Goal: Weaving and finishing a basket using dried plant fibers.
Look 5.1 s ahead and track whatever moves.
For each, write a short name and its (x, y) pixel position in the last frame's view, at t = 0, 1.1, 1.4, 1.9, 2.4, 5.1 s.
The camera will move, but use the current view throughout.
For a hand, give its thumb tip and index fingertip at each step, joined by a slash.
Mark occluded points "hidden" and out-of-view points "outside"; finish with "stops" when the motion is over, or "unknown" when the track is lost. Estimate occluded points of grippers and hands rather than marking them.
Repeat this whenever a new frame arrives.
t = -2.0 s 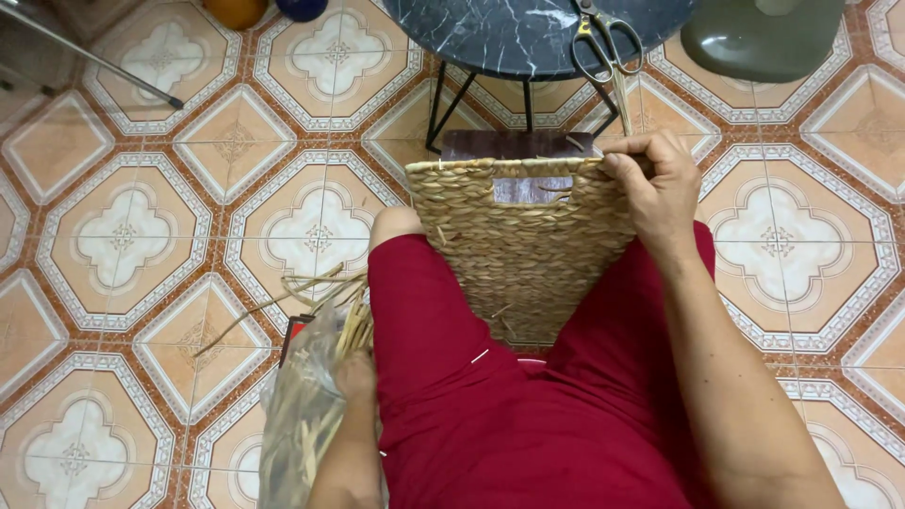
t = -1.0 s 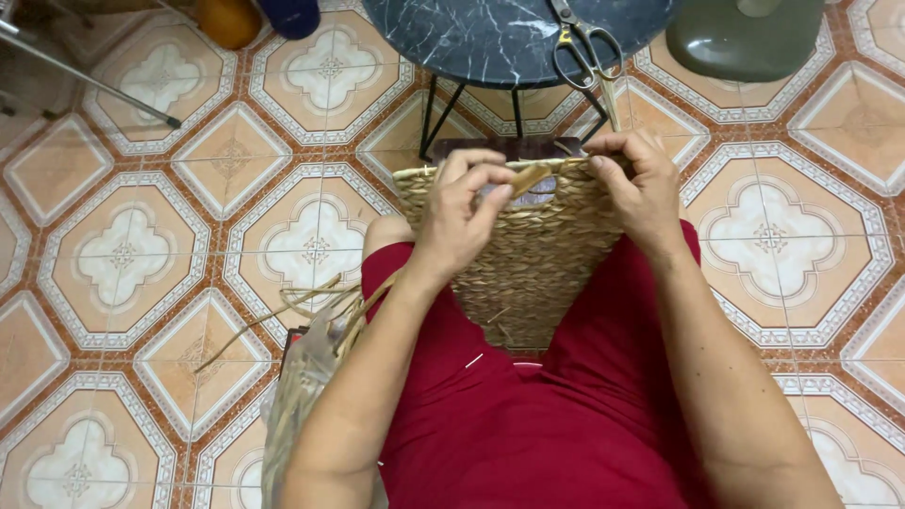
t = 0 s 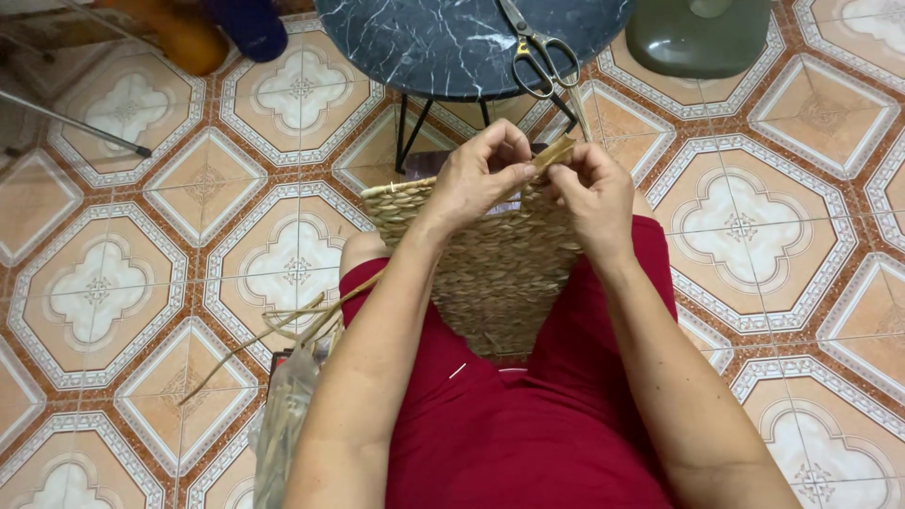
long dried fiber strand: (543, 160) (529, 153) (532, 151) (528, 151) (514, 162) (490, 174)
left hand: (534, 169)/(523, 160) (520, 163)/(516, 161) (520, 162)/(518, 161) (520, 158)/(517, 155) (503, 140)/(506, 139) (508, 142)/(504, 121)
right hand: (555, 165)/(556, 164) (534, 163)/(533, 160) (539, 159)/(536, 161) (531, 161)/(527, 154) (556, 151)/(551, 154) outside

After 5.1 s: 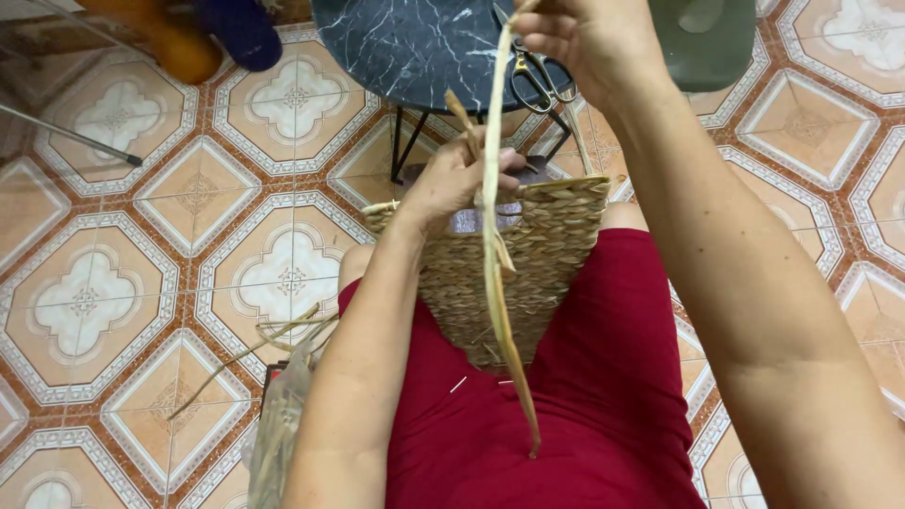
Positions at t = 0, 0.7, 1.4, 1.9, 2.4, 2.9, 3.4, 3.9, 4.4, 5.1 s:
metal scissors: (534, 73) (534, 73) (534, 73) (534, 73) (534, 69) (627, 116) (643, 258) (693, 209) (538, 71) (539, 69)
long dried fiber strand: (491, 184) (495, 162) (541, 164) (508, 144) (506, 150) (507, 150) (516, 144) (497, 133) (500, 120) (522, 109)
left hand: (509, 153)/(504, 132) (509, 139)/(524, 153) (538, 165)/(543, 169) (523, 156)/(517, 169) (518, 160)/(513, 166) (516, 159)/(514, 160) (525, 151)/(519, 158) (523, 155)/(522, 154) (528, 177)/(532, 169) (536, 181)/(542, 174)
right hand: outside (486, 65)/(481, 47) (545, 216)/(553, 228) (633, 103)/(620, 105) (528, 116)/(547, 71) (631, 155)/(629, 76) (643, 313)/(654, 243) (692, 222)/(683, 185) (542, 92)/(562, 59) (490, 63)/(485, 76)

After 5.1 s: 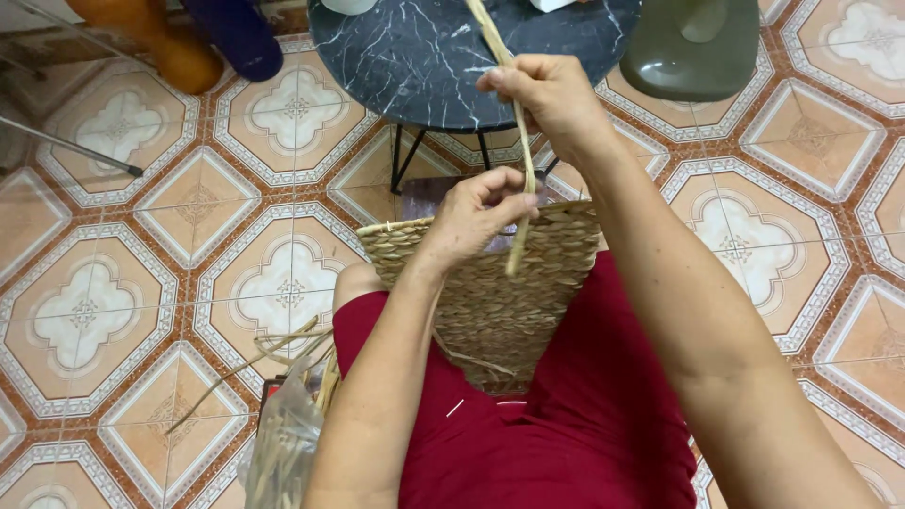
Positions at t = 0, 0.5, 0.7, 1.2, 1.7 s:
long dried fiber strand: (520, 127) (548, 123) (575, 128) (580, 180) (550, 212)
left hand: (534, 199)/(540, 191) (532, 185)/(536, 206) (536, 190)/(534, 209) (535, 207)/(539, 207) (533, 208)/(532, 210)
right hand: (488, 82)/(483, 94) (560, 59)/(543, 82) (646, 23)/(618, 45) (595, 177)/(601, 165) (560, 222)/(560, 208)

